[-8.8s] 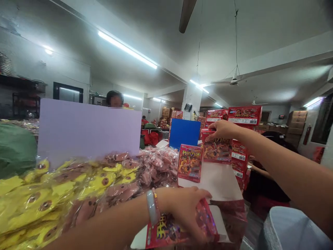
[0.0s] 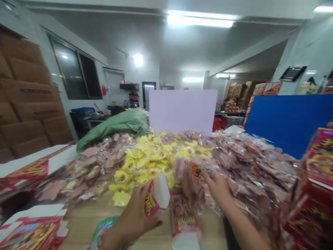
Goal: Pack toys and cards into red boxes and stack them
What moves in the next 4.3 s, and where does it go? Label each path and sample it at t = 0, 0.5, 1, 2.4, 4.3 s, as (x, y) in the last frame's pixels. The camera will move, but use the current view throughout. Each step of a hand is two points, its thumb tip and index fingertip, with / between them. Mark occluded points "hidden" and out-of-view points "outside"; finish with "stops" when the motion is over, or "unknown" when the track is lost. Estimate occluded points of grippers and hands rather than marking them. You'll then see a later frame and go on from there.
red printed toy box: (156, 197) (132, 188) hidden (161, 195) outside
bunch of cards with orange top card: (201, 172) (169, 190) (182, 167) (186, 152) hidden
left hand: (160, 223)/(153, 182) (141, 195)/(128, 174) unknown
right hand: (201, 171)/(200, 170) (167, 187)/(165, 191) (178, 161)/(179, 158) (187, 157)/(185, 160) unknown

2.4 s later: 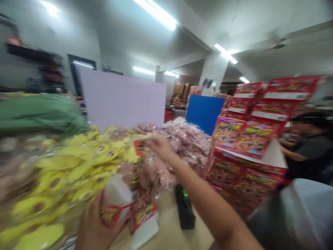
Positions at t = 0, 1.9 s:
red printed toy box: (114, 204) outside
left hand: (127, 211)/(107, 191) outside

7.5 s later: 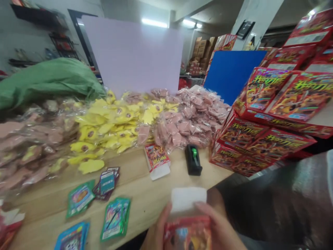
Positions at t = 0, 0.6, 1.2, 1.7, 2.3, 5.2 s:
red printed toy box: (188, 229) (178, 243) outside outside (175, 201) hidden
left hand: (170, 229)/(168, 205) (167, 227)/(164, 201) (167, 229)/(175, 217) (169, 233)/(176, 213) (164, 201)/(175, 184) unknown
right hand: (196, 199)/(177, 204) (176, 223)/(165, 209) (173, 217)/(164, 213) (172, 220)/(166, 224) (206, 176)/(203, 172) (195, 173)/(195, 174)

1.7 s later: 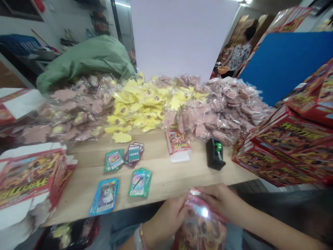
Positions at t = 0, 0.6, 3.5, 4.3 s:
red printed toy box: (200, 224) (206, 180) hidden (171, 161)
bunch of cards with orange top card: hidden hidden (223, 163) (186, 112)
left hand: (192, 205)/(199, 192) (194, 177)/(207, 167) unknown
right hand: (197, 196)/(190, 198) (235, 169)/(230, 165) (221, 163)/(219, 165) (183, 105)/(184, 105)

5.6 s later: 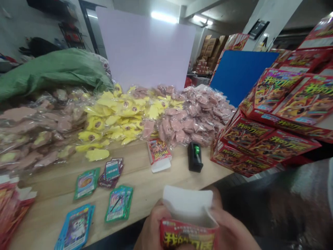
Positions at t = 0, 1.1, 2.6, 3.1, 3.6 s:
red printed toy box: (188, 229) (183, 232) (173, 182) (171, 193) outside
red printed toy box: outside outside outside (112, 178) (191, 152)
right hand: (200, 209)/(184, 205) (174, 210)/(165, 209) (174, 194)/(178, 206) (170, 188)/(171, 184) outside

